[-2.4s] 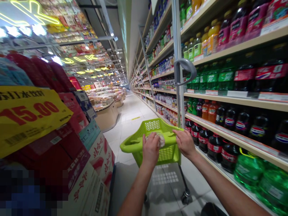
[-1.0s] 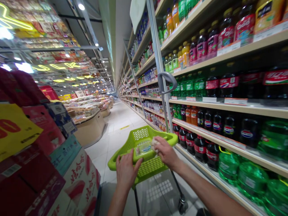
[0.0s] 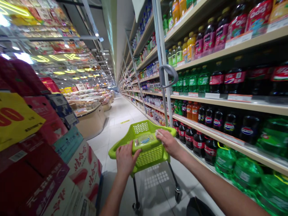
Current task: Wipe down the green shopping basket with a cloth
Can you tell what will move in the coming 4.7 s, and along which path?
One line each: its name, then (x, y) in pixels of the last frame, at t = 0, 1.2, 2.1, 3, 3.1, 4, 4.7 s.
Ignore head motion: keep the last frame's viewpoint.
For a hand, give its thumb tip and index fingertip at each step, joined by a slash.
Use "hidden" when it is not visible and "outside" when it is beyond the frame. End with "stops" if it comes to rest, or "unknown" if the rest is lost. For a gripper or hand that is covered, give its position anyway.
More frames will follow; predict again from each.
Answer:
green shopping basket cart: (145, 149) (148, 179) (146, 185) (138, 193) (138, 194) (137, 193) (128, 195)
crumpled white cloth: (158, 135) (158, 149) (155, 154) (147, 161) (135, 171) (140, 164) (154, 147)
left hand: (140, 148)/(134, 141) (136, 173)/(131, 161) (136, 178)/(131, 164) (125, 186)/(120, 181) (127, 185)/(122, 182) (137, 184)/(129, 181) (151, 189)/(143, 174)
right hand: (165, 140)/(157, 135) (166, 156)/(155, 149) (158, 162)/(148, 155) (153, 161)/(144, 156) (144, 172)/(134, 170) (149, 169)/(139, 167) (158, 151)/(151, 146)

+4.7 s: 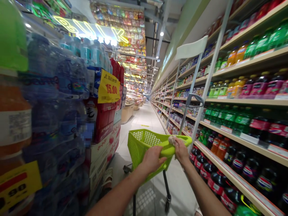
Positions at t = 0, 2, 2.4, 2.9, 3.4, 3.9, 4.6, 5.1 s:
green shopping basket cart: (150, 152) (159, 153) (156, 152) (156, 150) (157, 152) (158, 154) (159, 151) (159, 151)
crumpled white cloth: (173, 140) (169, 149) (169, 150) (168, 151) (167, 151) (177, 148) (173, 153) (163, 155)
left hand: (164, 157)/(161, 149) (160, 161)/(160, 154) (158, 160)/(159, 154) (158, 160)/(158, 153) (157, 159)/(156, 151) (154, 160)/(155, 153) (176, 154)/(172, 150) (164, 157)/(164, 154)
right hand: (175, 144)/(171, 139) (169, 152)/(168, 148) unknown

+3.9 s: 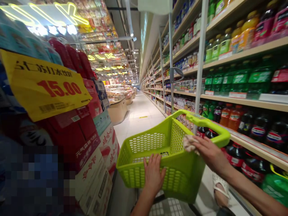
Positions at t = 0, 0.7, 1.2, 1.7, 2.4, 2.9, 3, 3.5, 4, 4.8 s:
crumpled white cloth: (190, 143) (187, 152) (173, 158) (155, 162) (155, 164) (159, 164) (157, 157) (150, 157) (141, 161) (130, 165)
left hand: (163, 168)/(162, 156) (191, 153)/(183, 146) (175, 160)/(174, 156) (154, 162)/(158, 158) (144, 168)/(150, 160) (163, 166)/(163, 157) (159, 163)/(161, 159) (148, 165)/(152, 155) (138, 165)/(141, 156) (131, 167)/(134, 159)

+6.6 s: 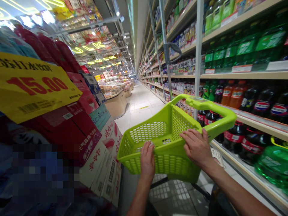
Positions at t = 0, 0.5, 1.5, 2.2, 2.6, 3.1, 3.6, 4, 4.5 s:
green shopping basket cart: (164, 142) (164, 141) (164, 139) (164, 137) (164, 137) (164, 137) (165, 138) (165, 137) (166, 136)
crumpled white cloth: (152, 145) (147, 144) (186, 134) (202, 118) (188, 127) (194, 125) (201, 119) (213, 109) (208, 111)
left hand: (148, 152)/(152, 144) (147, 152)/(150, 144) (154, 150)/(151, 142) (153, 146)/(152, 140) (155, 146)/(153, 140) (155, 147)/(153, 141) (157, 147)/(156, 141) (158, 146)/(157, 140) (151, 149)/(150, 142)
right hand: (186, 141)/(180, 135) (185, 140)/(179, 133) (194, 136)/(187, 134) (210, 124)/(201, 121) (200, 129)/(192, 128) (204, 130)/(195, 127) (202, 124)/(200, 120) (217, 115)/(211, 111) (208, 121)/(199, 116)

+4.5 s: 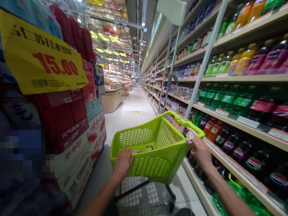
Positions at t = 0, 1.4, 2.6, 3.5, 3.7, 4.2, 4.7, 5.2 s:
green shopping basket cart: (151, 148) (155, 142) (158, 140) stops
crumpled white cloth: (190, 137) (162, 154) (156, 158) (167, 158) (152, 165) (164, 170) (171, 179) (178, 179)
left hand: (134, 155)/(134, 149) (139, 162)/(140, 156) (140, 161)/(146, 154) (139, 164)/(147, 155) (138, 166)/(145, 157) (146, 169)/(152, 159) stops
right hand: (188, 145)/(182, 139) (167, 163)/(160, 154) (161, 165)/(155, 157) (169, 165)/(164, 158) (154, 175)/(149, 168) (169, 176)/(163, 168) (178, 181)/(172, 173) (184, 182)/(178, 173)

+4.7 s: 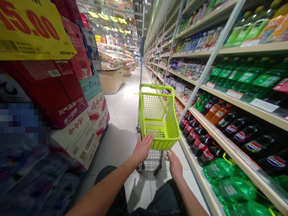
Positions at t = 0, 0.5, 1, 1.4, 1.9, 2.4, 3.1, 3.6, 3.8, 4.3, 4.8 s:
crumpled white cloth: (167, 155) (174, 155) (164, 144) (155, 148) (149, 141) (159, 138) (170, 136) (161, 137) (176, 137) (176, 136) (168, 135)
left hand: (146, 147)/(153, 138) (145, 147)/(152, 138) (145, 146)/(151, 137) (142, 146)/(147, 136) (138, 144)/(143, 134) (144, 143)/(148, 135) (145, 146)/(150, 137) stops
right hand: (174, 157)/(169, 150) (179, 158)/(174, 150) (168, 153)/(164, 145) (160, 154)/(154, 146) (153, 149)/(147, 143) (164, 143)/(159, 139) (172, 144)/(167, 138) (165, 142)/(162, 135) (177, 145)/(172, 137) (176, 146)/(170, 138) (170, 145)/(164, 138)

